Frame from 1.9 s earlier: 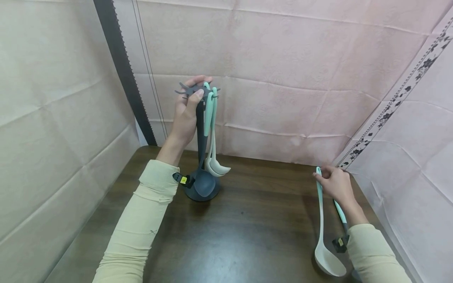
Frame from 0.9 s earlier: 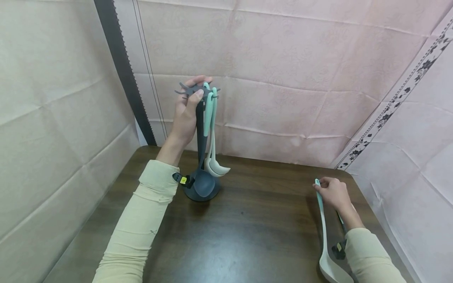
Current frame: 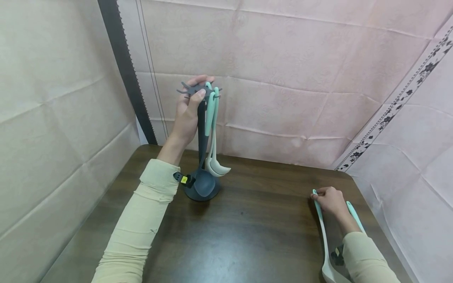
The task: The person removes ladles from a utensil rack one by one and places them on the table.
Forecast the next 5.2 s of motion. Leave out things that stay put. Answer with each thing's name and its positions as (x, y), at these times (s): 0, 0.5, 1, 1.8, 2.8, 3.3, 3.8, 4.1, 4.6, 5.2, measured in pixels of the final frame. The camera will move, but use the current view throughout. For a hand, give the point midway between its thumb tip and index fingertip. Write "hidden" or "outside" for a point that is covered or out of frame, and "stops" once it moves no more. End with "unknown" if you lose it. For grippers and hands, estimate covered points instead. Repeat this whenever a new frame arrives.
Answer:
left hand: (204, 85) (204, 85) (204, 85) (204, 86) (204, 86) (204, 86) (204, 86) (204, 85) (201, 83) (193, 73)
right hand: (312, 195) (311, 196) (310, 198) (311, 199) (310, 196) (305, 191) (302, 186) (303, 181) (298, 175) (285, 160)

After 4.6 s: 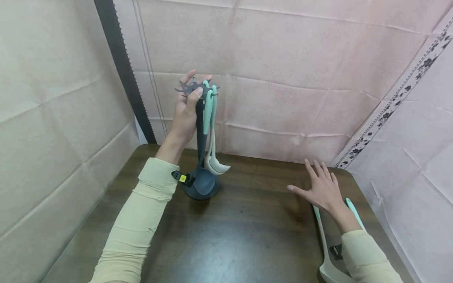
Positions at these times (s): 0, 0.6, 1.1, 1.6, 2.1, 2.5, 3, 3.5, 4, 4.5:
left hand: (199, 81) (190, 72) (193, 75) (197, 78) (198, 82) stops
right hand: (297, 172) (284, 158) (274, 141) (257, 133) (240, 124) (229, 115) (216, 105) (202, 101) stops

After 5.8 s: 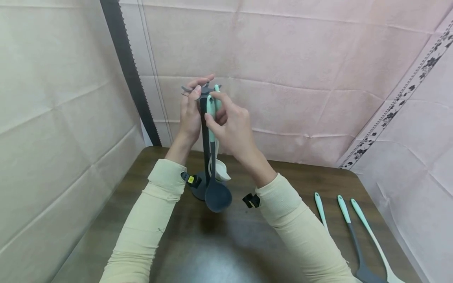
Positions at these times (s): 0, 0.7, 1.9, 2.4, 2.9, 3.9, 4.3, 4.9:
dark grey ladle with mint handle: (213, 154) (219, 155) (218, 155) (226, 154) (234, 154) (248, 158) (254, 162) (260, 163)
right hand: (208, 104) (209, 105) (210, 103) (219, 102) (228, 103) (243, 110) (249, 114) (256, 115)

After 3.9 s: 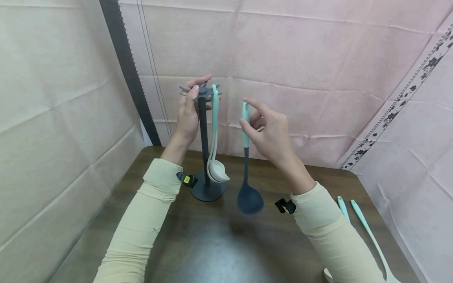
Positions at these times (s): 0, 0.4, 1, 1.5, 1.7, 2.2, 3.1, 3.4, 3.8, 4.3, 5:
dark grey ladle with mint handle: (246, 159) (252, 162) (259, 163) (269, 166) (274, 168) (285, 179) (292, 184) (295, 188) (297, 193) (299, 202) (301, 212)
right hand: (241, 110) (247, 114) (255, 115) (268, 118) (275, 118) (286, 129) (292, 133) (294, 137) (295, 143) (297, 152) (296, 164)

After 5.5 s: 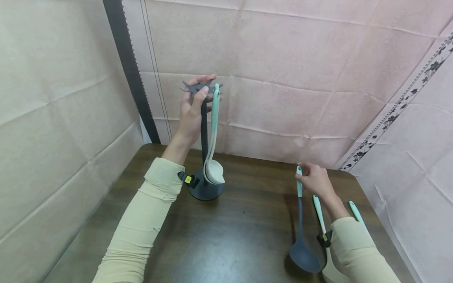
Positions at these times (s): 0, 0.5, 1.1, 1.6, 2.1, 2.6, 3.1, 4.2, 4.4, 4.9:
dark grey ladle with mint handle: (301, 219) (301, 225) (302, 231) (303, 234) (302, 235) (302, 236) stops
right hand: (295, 170) (295, 177) (296, 183) (296, 187) (295, 189) (294, 191) (292, 192) (291, 193) (292, 193) (296, 184)

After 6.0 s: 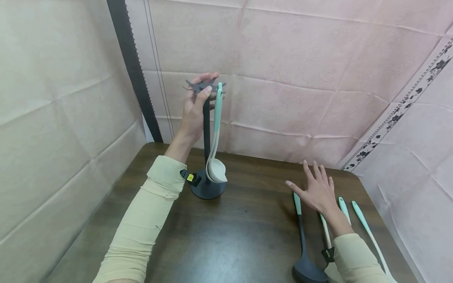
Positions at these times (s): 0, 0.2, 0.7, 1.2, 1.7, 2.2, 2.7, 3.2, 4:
left hand: (208, 83) (209, 83) (207, 77) (191, 75) (196, 74) (203, 79) (202, 79) (203, 81) (201, 83)

